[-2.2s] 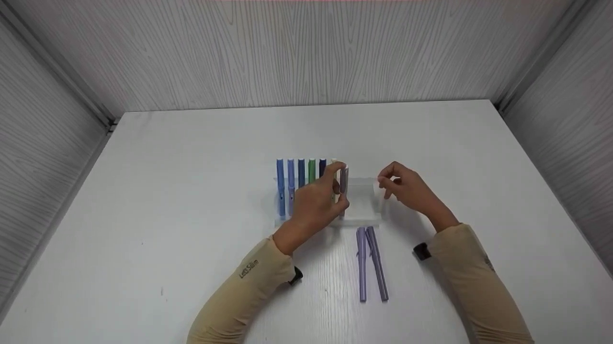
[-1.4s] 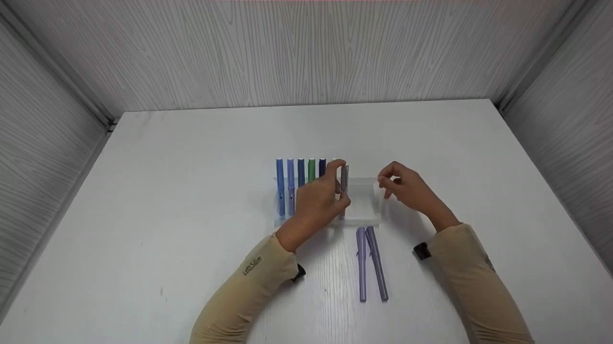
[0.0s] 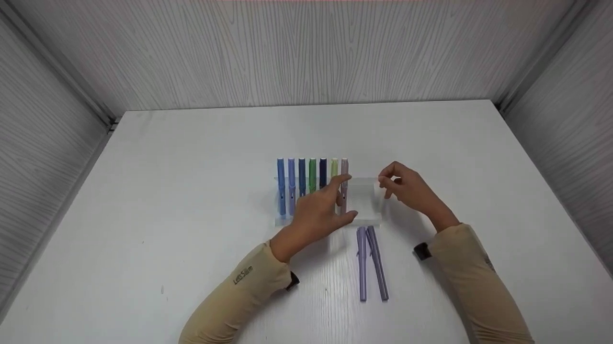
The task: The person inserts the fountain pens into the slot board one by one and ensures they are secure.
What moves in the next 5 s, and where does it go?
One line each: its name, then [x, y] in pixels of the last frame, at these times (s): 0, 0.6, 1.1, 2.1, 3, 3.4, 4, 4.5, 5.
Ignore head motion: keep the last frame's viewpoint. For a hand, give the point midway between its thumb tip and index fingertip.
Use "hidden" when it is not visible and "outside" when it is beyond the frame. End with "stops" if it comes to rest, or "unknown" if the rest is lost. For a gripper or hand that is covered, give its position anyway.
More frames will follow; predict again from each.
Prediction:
lavender fountain pen: [362, 265] [362, 265] [362, 265] [364, 266] [360, 263] [359, 255] [361, 250] [363, 227] [357, 204]
left hand: [350, 190] [359, 217] [360, 234] [356, 238] [355, 236] [354, 229] [358, 222] [359, 203] [351, 185]

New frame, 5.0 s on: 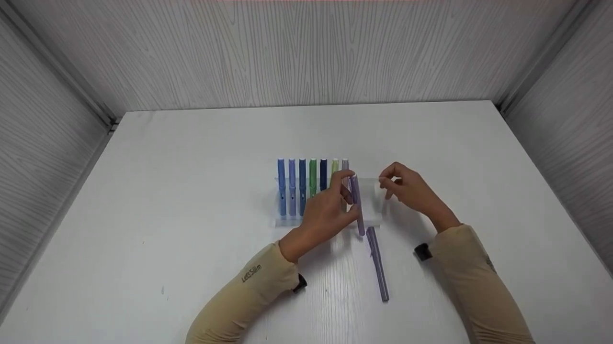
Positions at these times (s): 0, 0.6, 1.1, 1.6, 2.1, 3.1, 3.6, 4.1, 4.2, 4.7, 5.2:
lavender fountain pen: [357, 204] [353, 194] [352, 191] stops
left hand: [352, 186] [347, 176] [348, 173] [352, 173] [353, 172] [353, 182] [364, 204] [369, 228] [370, 231] [369, 239] [368, 242]

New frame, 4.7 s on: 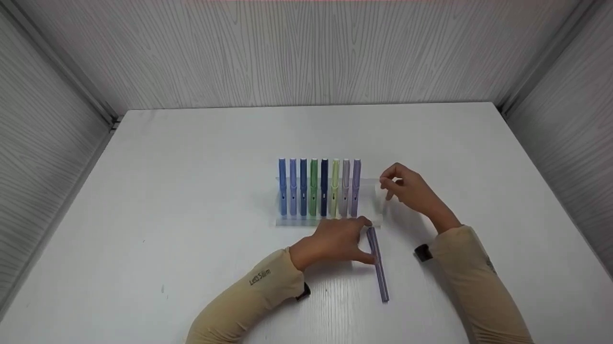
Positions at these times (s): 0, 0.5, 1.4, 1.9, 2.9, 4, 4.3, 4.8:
dark purple fountain pen: [378, 265] [378, 266] [379, 270] [379, 270] [367, 258] [367, 257] [365, 259] [370, 251]
left hand: [370, 240] [369, 242] [369, 244] [367, 243] [364, 230] [368, 228] [369, 230] [371, 222]

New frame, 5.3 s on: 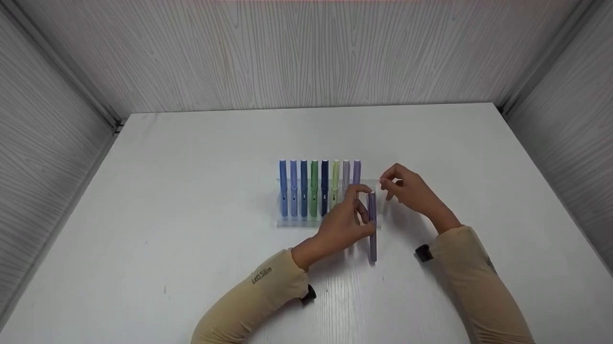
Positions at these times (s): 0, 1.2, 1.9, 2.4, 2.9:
dark purple fountain pen: [373, 227] [368, 193] [367, 193] stops
left hand: [369, 203] [365, 179] [365, 176] [363, 172] [364, 170]

